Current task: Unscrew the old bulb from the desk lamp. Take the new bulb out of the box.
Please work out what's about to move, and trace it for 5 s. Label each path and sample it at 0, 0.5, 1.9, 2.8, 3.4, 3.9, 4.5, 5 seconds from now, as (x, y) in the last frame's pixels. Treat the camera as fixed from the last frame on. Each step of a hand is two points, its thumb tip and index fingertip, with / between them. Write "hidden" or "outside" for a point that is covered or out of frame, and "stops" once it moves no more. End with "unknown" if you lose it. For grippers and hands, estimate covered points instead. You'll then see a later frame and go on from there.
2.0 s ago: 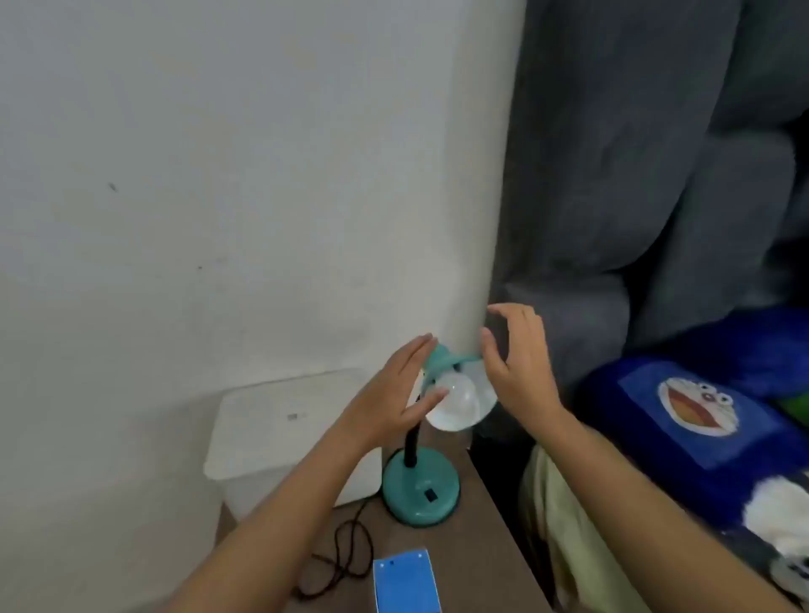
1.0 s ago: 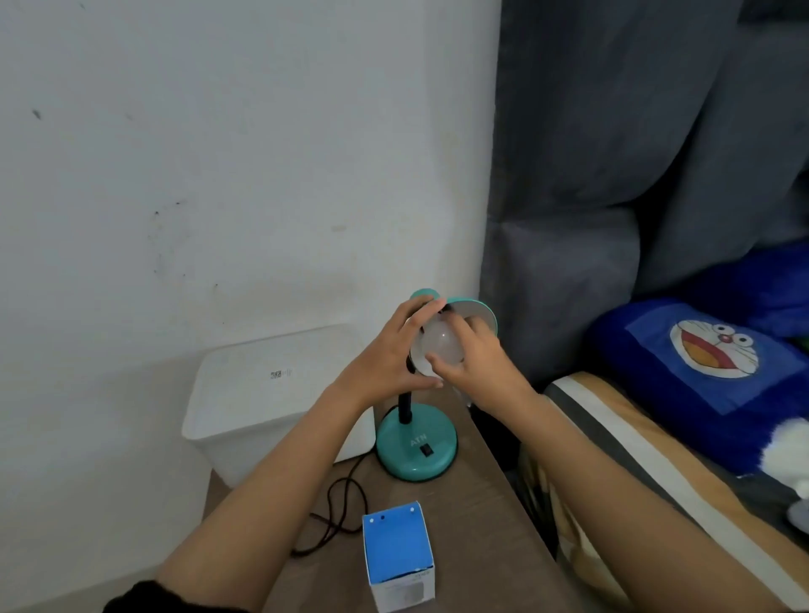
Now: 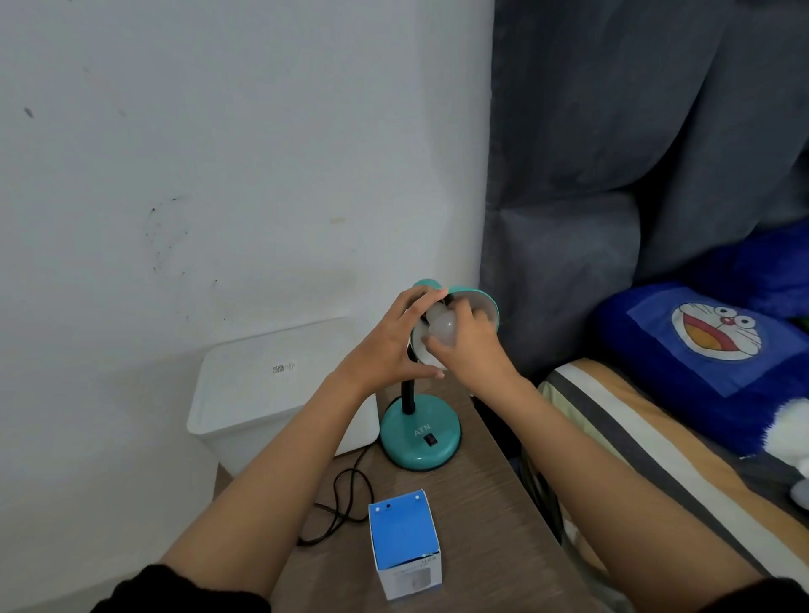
white light bulb: (442, 326) (441, 322) (439, 323) (442, 324) (449, 321) (446, 324) (505, 432) (475, 556)
left hand: (445, 372)/(444, 287) (443, 369)/(443, 286) (442, 369)/(444, 288) (443, 369)/(442, 284) (443, 366)/(443, 284) (442, 365)/(438, 284) (422, 455)/(384, 391) (429, 583)/(386, 487)
right hand: (427, 336)/(449, 302) (435, 335)/(448, 295) (446, 344)/(440, 304) (427, 331)/(441, 292) (431, 314)/(450, 300) (431, 332)/(449, 298) (475, 429)/(496, 397) (459, 563)/(473, 523)

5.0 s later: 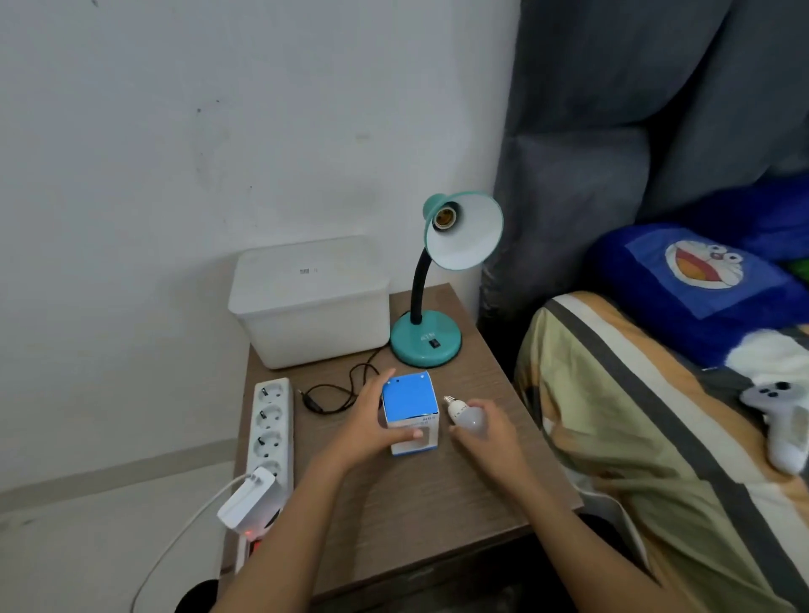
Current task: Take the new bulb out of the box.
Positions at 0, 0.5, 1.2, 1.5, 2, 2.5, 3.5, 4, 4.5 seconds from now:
white light bulb: (465, 415) (453, 418) (443, 430) stops
white light bulb: hidden hidden hidden hidden (401, 414) (401, 414) (387, 410) (386, 407) (393, 396)
left hand: (426, 433)/(395, 368) (409, 440)/(382, 372) (408, 447)/(389, 375) (406, 446)/(389, 375) (411, 447)/(383, 369) (410, 450)/(376, 369) (404, 446)/(371, 377) stops
right hand: (451, 428)/(465, 403) (441, 425)/(454, 389) (411, 424)/(403, 389) (411, 423)/(403, 388) (415, 358)/(410, 361) (417, 368)/(422, 354) (388, 421)/(397, 389) (384, 419)/(396, 394) (385, 409)/(398, 375)

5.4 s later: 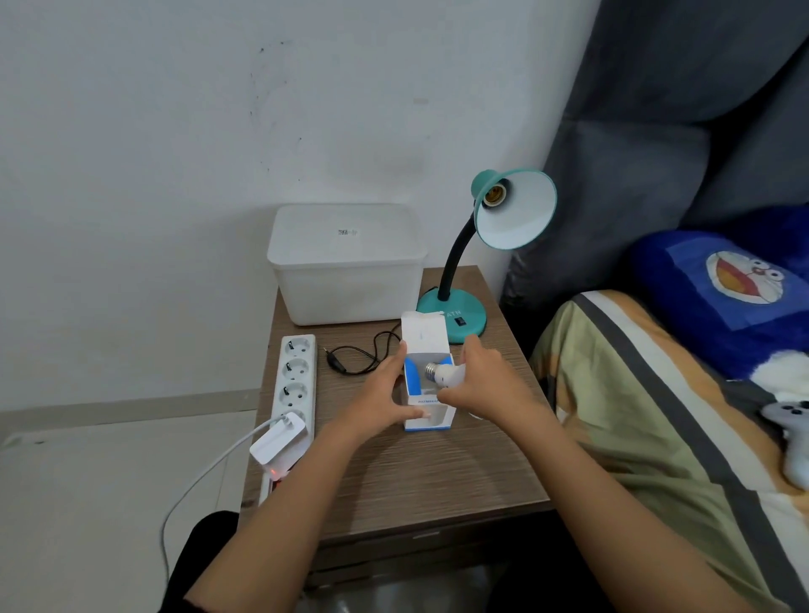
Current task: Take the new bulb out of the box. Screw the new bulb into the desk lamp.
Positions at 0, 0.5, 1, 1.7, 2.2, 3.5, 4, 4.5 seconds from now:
white light bulb: (450, 375) (488, 369) (468, 341) (480, 356) (473, 372) (514, 318) (516, 205) (510, 202)
left hand: (432, 412)/(401, 339) (427, 412)/(402, 337) (426, 411)/(401, 340) (426, 415)/(408, 349) (424, 409)/(413, 351) (449, 335)/(436, 290) (499, 254)/(504, 164) (496, 247)/(503, 168)
right hand: (438, 394)/(456, 359) (462, 369)/(471, 373) (445, 331)/(456, 328) (455, 357)/(458, 349) (447, 381)/(452, 361) (497, 312)/(509, 303) (506, 208)/(512, 203) (503, 195)/(508, 204)

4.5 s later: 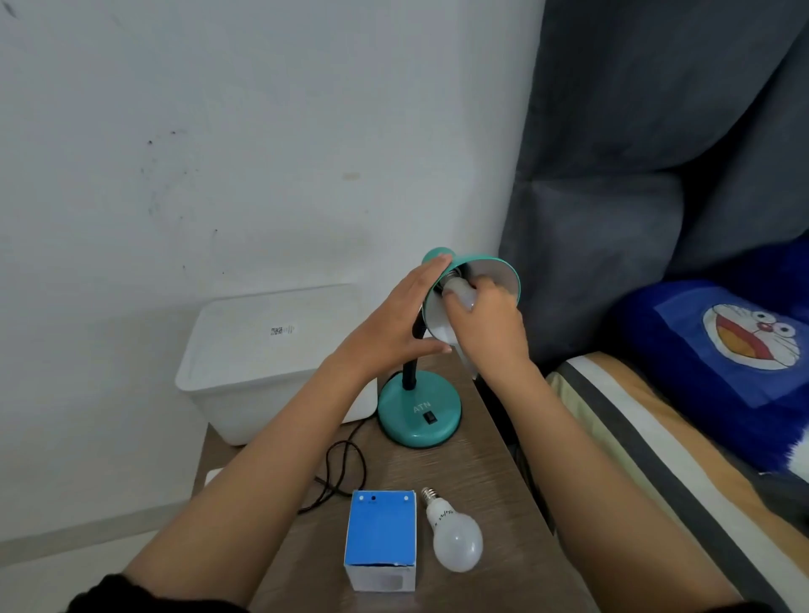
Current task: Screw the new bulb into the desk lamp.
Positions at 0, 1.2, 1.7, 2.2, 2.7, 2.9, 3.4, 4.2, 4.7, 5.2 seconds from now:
left hand: (452, 348)/(446, 256) (456, 342)/(451, 254) (458, 340)/(462, 249) (462, 340)/(462, 252) stops
right hand: (453, 284)/(462, 290) (449, 300)/(481, 274) (439, 308)/(476, 282) (446, 301)/(479, 280) (450, 293)/(482, 272) (464, 278)/(483, 296) (466, 280)/(466, 306) (458, 281)/(474, 299) (457, 279)/(474, 302) (435, 300)/(480, 264)

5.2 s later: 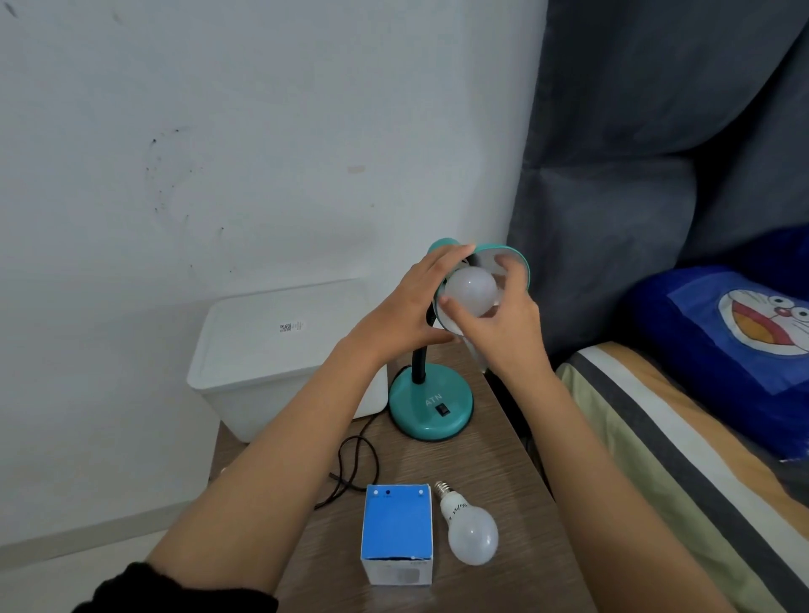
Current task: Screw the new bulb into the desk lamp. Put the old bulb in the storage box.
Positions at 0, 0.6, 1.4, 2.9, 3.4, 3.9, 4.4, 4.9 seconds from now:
white storage box lid: (289, 329) (289, 329) (289, 329) (289, 329) (285, 329) (275, 311) (215, 279) outside
left hand: (469, 333)/(470, 246) (469, 334)/(469, 245) (463, 330)/(464, 243) (253, 327)/(225, 299) (249, 357)/(223, 332) (232, 333)/(202, 309) (125, 330)/(64, 270) outside
right hand: (445, 292)/(490, 254) (447, 289)/(488, 261) (448, 307)/(474, 253) (341, 321)/(367, 291) (339, 336)/(360, 327) (330, 319)/(358, 311) (315, 299)/(380, 250) outside/(599, 589)

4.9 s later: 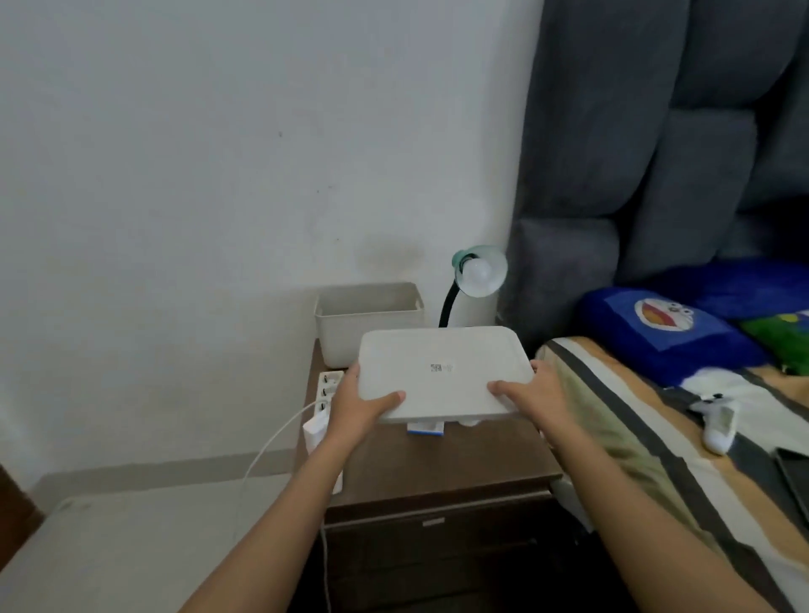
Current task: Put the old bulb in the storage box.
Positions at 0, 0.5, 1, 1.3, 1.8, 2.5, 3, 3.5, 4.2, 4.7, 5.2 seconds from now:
white light bulb: (470, 421) (470, 421) (470, 421) (470, 421) (481, 386) (477, 381) (414, 298) (384, 312) (385, 314) hidden hidden
white storage box lid: (442, 372) (447, 474) (444, 464) (440, 459) stops
left hand: (405, 395)/(374, 365) (409, 493)/(380, 465) (411, 486)/(389, 459) (406, 479)/(379, 460) (398, 400)/(385, 399) (388, 391)/(382, 394) (362, 309)/(357, 310) (354, 309)/(353, 310) (357, 298)/(352, 300) (392, 360)/(379, 361) (396, 457)/(365, 441)
right hand: (487, 384)/(518, 366) (492, 484)/(522, 474) (486, 471)/(513, 466) (482, 467)/(508, 461) (485, 394)/(494, 379) (466, 383)/(487, 369) (409, 300)/(422, 286) (378, 306)/(389, 300) (387, 297)/(395, 291) (440, 333)/(449, 334) (483, 445)/(502, 431)

